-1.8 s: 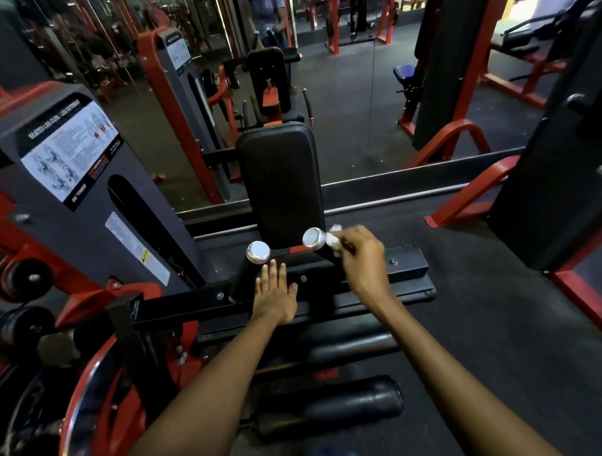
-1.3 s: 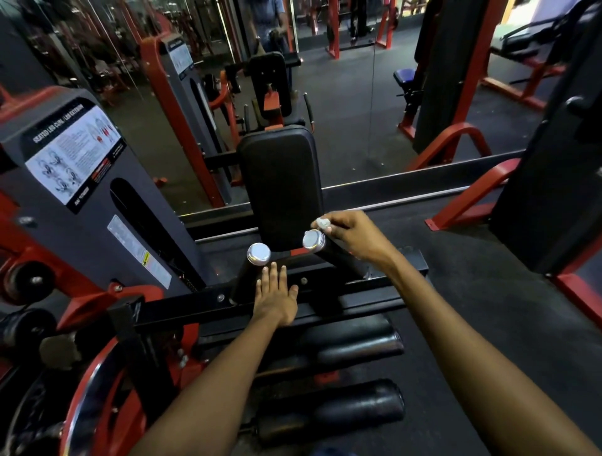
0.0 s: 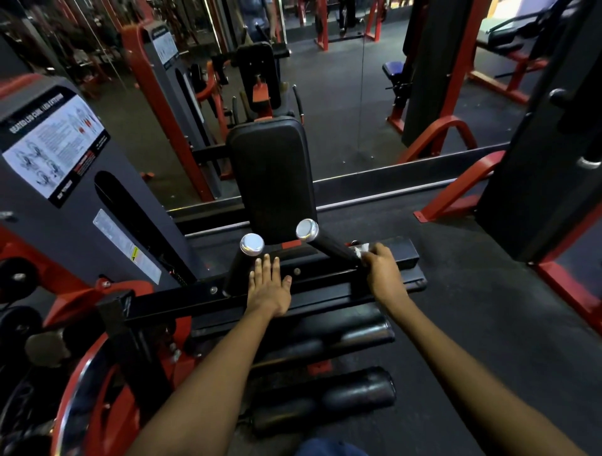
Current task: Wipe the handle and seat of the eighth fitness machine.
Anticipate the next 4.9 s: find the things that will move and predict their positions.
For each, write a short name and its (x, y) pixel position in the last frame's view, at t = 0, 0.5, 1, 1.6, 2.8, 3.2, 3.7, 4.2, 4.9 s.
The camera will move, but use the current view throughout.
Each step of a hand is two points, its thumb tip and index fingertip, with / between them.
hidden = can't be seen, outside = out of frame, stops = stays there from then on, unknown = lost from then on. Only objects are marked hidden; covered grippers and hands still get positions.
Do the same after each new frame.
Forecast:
crumpled white wipe: (362, 250) (323, 231) (335, 237) (353, 251) (303, 247) (341, 240) (312, 227) (314, 236) (337, 239)
right hand: (364, 259)/(366, 267) (322, 245)/(317, 241) (333, 252)/(327, 247) (362, 259)/(355, 250) (321, 233)/(308, 238) (352, 242)/(337, 244) (320, 236)/(313, 231) (322, 246)/(316, 238) (349, 240)/(335, 250)

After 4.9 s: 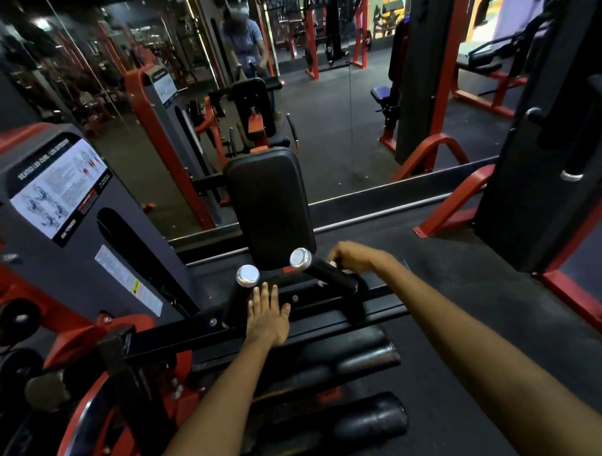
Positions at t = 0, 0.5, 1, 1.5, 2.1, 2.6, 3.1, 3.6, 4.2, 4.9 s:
crumpled white wipe: (332, 264) (317, 281) (328, 259) (356, 284) (339, 288) (313, 280) (348, 272) (437, 272) (464, 222) (383, 192)
left hand: (284, 301)/(270, 283) (284, 302)/(270, 284) (284, 301)/(271, 283) (285, 301)/(271, 283) (284, 301)/(271, 283) (284, 301)/(271, 283) (284, 304)/(269, 285) (386, 276)/(372, 257) (427, 233)/(410, 222) (377, 212)/(363, 212)
right hand: (344, 265)/(330, 276) (337, 267)/(324, 278) (342, 265)/(328, 260) (357, 296)/(352, 289) (332, 297)/(335, 296) (325, 270)/(312, 279) (363, 285)/(348, 272) (438, 275)/(433, 265) (473, 224)/(466, 223) (390, 190)/(385, 195)

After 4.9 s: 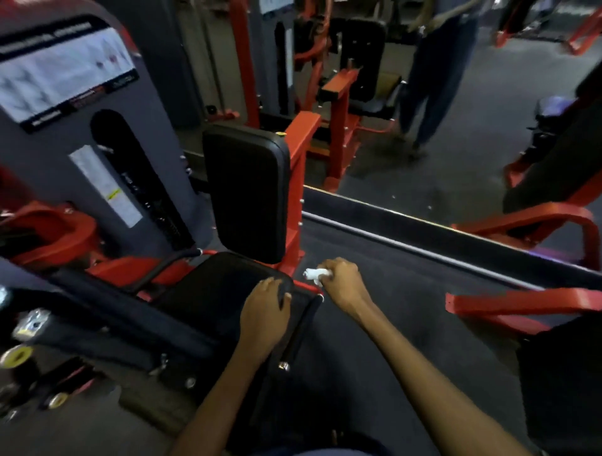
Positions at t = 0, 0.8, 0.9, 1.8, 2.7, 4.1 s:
crumpled white wipe: (315, 275) (247, 221) (236, 223) (159, 265) (161, 264) (147, 282)
left hand: (285, 294)/(278, 280) (232, 253)/(220, 256) (226, 257)/(218, 263) (174, 296)/(156, 303) stops
right hand: (326, 278)/(318, 279) (252, 217)/(249, 221) (241, 219)/(238, 224) (163, 263)/(155, 261) (165, 259)/(161, 261) (157, 278)/(150, 284)

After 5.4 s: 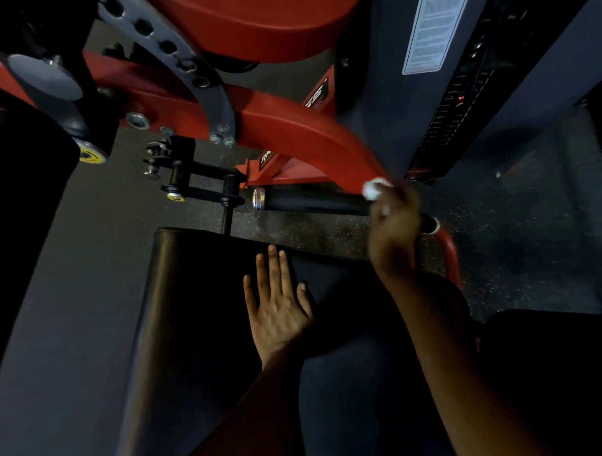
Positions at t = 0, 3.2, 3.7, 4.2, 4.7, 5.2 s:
crumpled white wipe: (374, 189) hidden hidden (365, 221) (376, 209) (312, 203)

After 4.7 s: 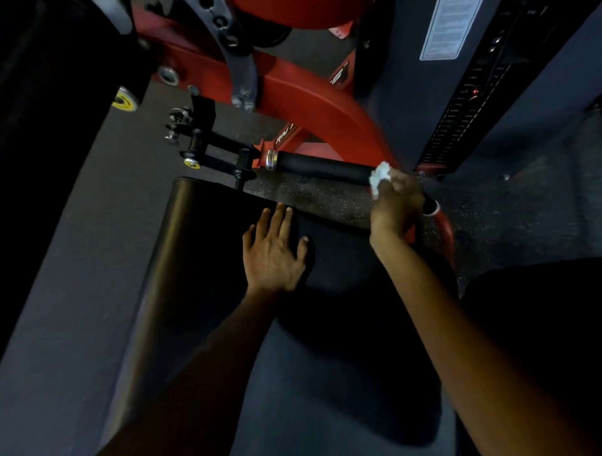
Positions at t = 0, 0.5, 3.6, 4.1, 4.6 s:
crumpled white wipe: (380, 177) (320, 166) hidden hidden (305, 163)
left hand: (302, 236)/(287, 211) (279, 229)/(257, 204) stops
right hand: (385, 185)/(383, 178) (321, 182)/(318, 173) unknown

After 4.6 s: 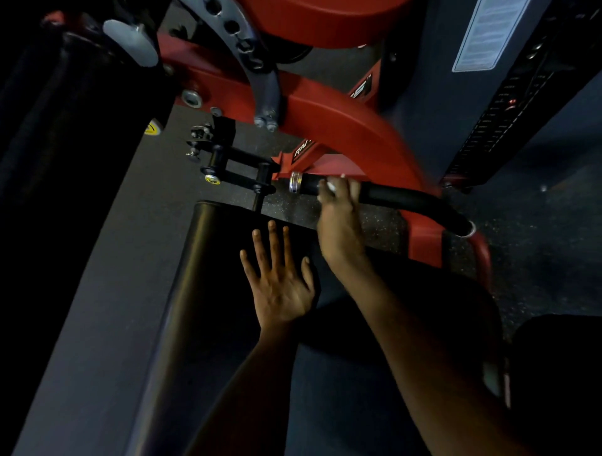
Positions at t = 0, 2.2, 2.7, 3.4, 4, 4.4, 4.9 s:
crumpled white wipe: (331, 186) (303, 181) (340, 207) (393, 245) (374, 437) outside outside
left hand: (303, 259)/(280, 232) (302, 258)/(280, 232) (311, 259)/(296, 231) (312, 263)/(300, 236) outside/(261, 437) outside outside
right hand: (337, 195)/(331, 177) (316, 188)/(305, 166) unknown

